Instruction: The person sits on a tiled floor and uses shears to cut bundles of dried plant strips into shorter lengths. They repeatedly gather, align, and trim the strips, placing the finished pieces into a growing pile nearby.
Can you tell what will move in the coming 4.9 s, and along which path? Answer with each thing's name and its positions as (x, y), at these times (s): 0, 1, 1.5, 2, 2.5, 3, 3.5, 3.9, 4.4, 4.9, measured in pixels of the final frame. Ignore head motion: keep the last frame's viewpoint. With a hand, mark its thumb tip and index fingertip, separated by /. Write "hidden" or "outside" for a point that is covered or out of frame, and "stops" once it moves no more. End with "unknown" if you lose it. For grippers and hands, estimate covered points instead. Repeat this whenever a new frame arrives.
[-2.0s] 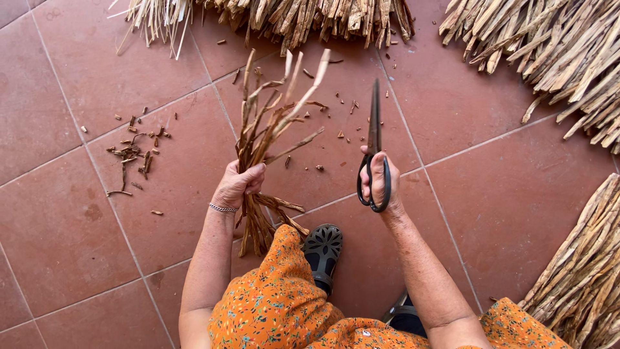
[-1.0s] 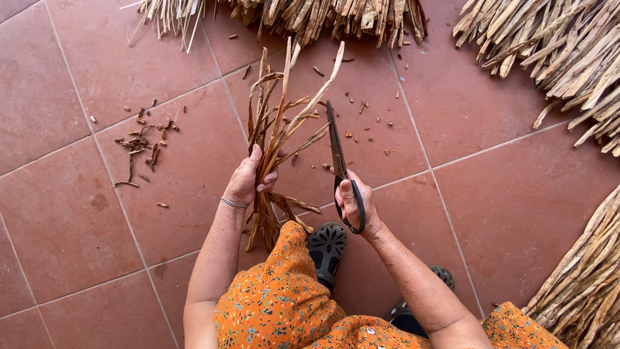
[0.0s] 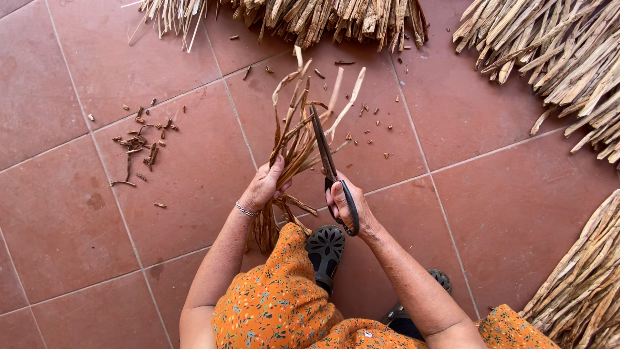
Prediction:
black metal shears: (331, 177) (414, 146) (489, 158) (406, 156) (377, 163) (343, 161) (345, 176) stops
small bunch of dried plant strips: (288, 160) (290, 153) (345, 164) (171, 199) (309, 139) (197, 156) (320, 128) (429, 193) outside (551, 259)
left hand: (279, 155)/(288, 176) (293, 173)/(293, 156) (335, 168)/(340, 153) (177, 184)/(158, 186) (314, 135)/(312, 122) (207, 139)/(197, 139) (330, 147)/(319, 123) (389, 203)/(395, 182) (400, 198)/(404, 174) (376, 187)/(378, 171)
right hand: (335, 183)/(325, 169) (418, 148)/(404, 145) (499, 156)/(481, 151) (405, 150)/(401, 150) (367, 166)/(381, 159) (344, 182)/(353, 158) (335, 208)/(334, 206) (421, 205)/(411, 154) outside (543, 274)/(545, 269)

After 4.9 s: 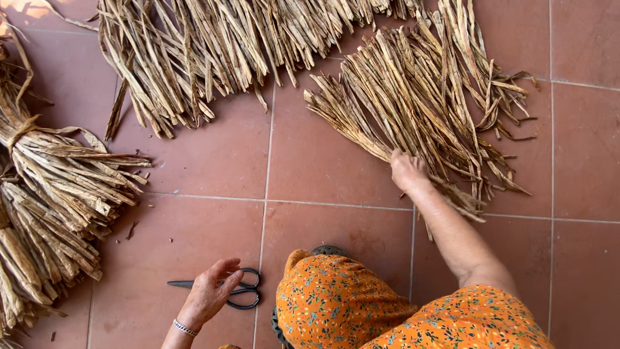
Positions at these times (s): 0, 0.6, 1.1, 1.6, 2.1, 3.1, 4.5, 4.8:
large bundle of dried plant strips: (10, 242) (10, 242) (10, 242) (10, 242) (10, 242) outside (102, 218) (84, 196)
single dried strip used as a tie: outside outside outside outside outside outside (98, 243) (80, 212)
left hand: (240, 274)/(237, 262) (237, 276)/(234, 266) (238, 275)/(234, 266) (285, 307)/(281, 283) (252, 326)/(250, 307) (71, 213)/(15, 226) (79, 348)/(79, 344) (40, 334)/(39, 327)
right hand: (401, 166)/(401, 162) (382, 176)/(398, 148) (356, 126)/(357, 111) (255, 302)/(247, 297) (218, 329)/(213, 314) (259, 243)/(257, 237) (157, 181)/(160, 176) (149, 151)/(150, 148)

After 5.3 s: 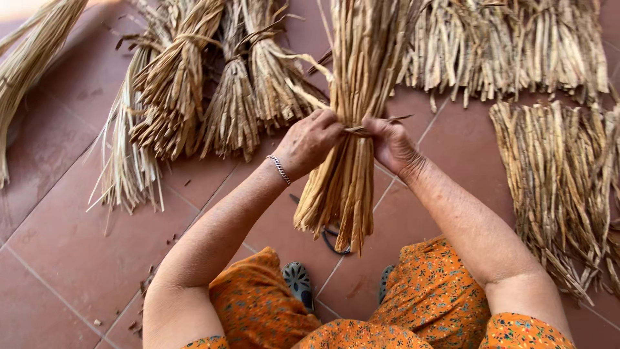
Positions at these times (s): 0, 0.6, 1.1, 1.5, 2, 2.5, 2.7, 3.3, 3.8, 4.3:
large bundle of dried plant strips: (356, 111) (358, 113) (351, 122) (350, 126) (304, 116) (212, 156) (174, 196) (203, 273) (204, 274) (206, 283)
single dried strip used as a tie: (356, 131) (354, 120) (354, 136) (355, 145) (325, 158) (296, 169) (287, 154) (258, 250) (262, 227) (266, 218)
left hand: (341, 137)/(340, 129) (329, 128)/(323, 126) (332, 146)/(327, 144) (323, 139)/(314, 142) (335, 140)/(330, 130) (242, 157)/(232, 145) (205, 197)/(195, 182) (218, 277)/(235, 269) (263, 295)/(227, 258) (245, 288)/(232, 248)
right hand: (366, 117)/(354, 110) (362, 124)/(361, 115) (353, 136)/(352, 131) (391, 110)/(363, 120) (322, 162)/(325, 125) (291, 139)/(274, 147) (273, 159)/(270, 163) (248, 260)/(244, 253) (244, 235)/(236, 232) (250, 222)/(242, 224)

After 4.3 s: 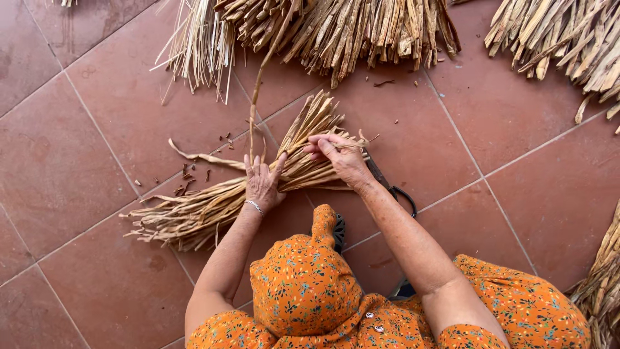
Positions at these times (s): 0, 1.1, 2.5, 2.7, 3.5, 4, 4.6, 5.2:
black metal shears: (384, 182) (384, 182) (384, 182) (384, 182) (384, 182) (384, 182) (384, 182) (368, 186)
single dried strip used as a tie: (341, 145) (441, 106) (277, 152) (236, 160) (256, 171) stops
left hand: (282, 193)/(282, 152) (281, 108)/(278, 98) (236, 143)/(253, 140) (248, 160)/(267, 159) (239, 217)/(255, 216) (235, 183)/(254, 192) (310, 194)/(310, 187) (338, 166)/(333, 158)
right hand: (318, 139)/(308, 137) (451, 100)/(428, 99) (321, 165)/(317, 149) (320, 169)/(312, 169) (330, 157)/(328, 154) (333, 171)/(334, 172) (320, 184)/(324, 183) (356, 212)/(371, 199)

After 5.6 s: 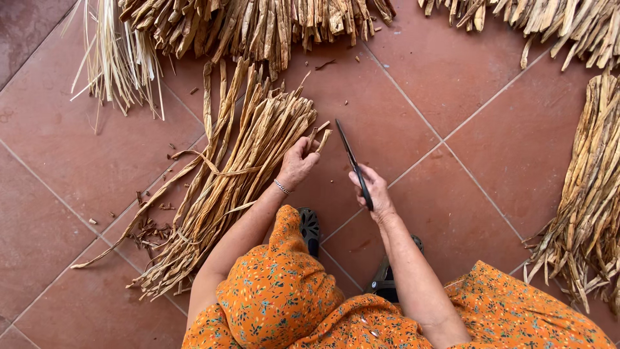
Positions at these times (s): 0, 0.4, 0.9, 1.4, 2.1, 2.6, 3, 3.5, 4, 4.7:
black metal shears: (356, 170) (346, 174) (346, 173) (348, 169) (338, 172) (338, 173) (349, 168) (336, 172) (337, 173) (346, 169)
left hand: (317, 154)/(317, 148) (322, 147)/(323, 145) (324, 151)/(325, 156) (294, 117)/(289, 117) (316, 144)/(313, 146) (317, 147)/(316, 148) (278, 123)/(277, 127) (282, 127)/(282, 131) (303, 143)/(301, 145) (308, 147)/(300, 143)
right hand: (350, 179)/(356, 164) (351, 180)/(340, 168) (345, 175)/(335, 172) (346, 174)/(337, 172) (340, 178)/(336, 163) (335, 177)/(330, 175) (344, 173)/(337, 172) (333, 180)/(332, 169) (334, 178)/(336, 168) (342, 173)/(337, 172)

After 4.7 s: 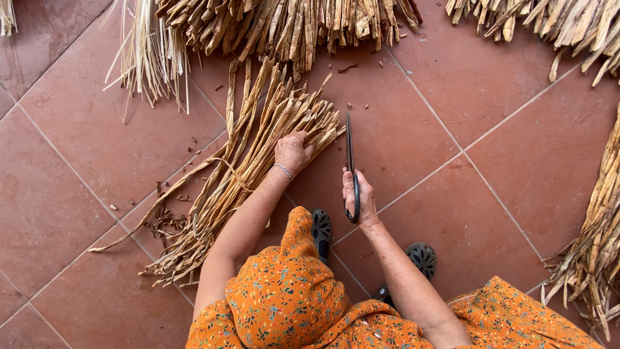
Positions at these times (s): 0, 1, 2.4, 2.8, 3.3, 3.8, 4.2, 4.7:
black metal shears: (351, 170) (333, 177) (343, 174) (359, 167) (350, 167) (346, 168) (335, 173) (339, 172)
left hand: (314, 146)/(307, 141) (319, 149)/(319, 152) (318, 148)/(318, 143) (310, 137)/(304, 136) (307, 144)/(304, 150) (311, 155)/(314, 154) (317, 146)/(318, 148) (318, 150)/(317, 153)
right hand: (347, 173)/(343, 172) (332, 183)/(336, 172) (339, 177)/(341, 168) (358, 170)/(349, 171) (349, 172)/(345, 165) (344, 174)/(346, 161) (333, 181)/(339, 166) (337, 178)/(340, 168)

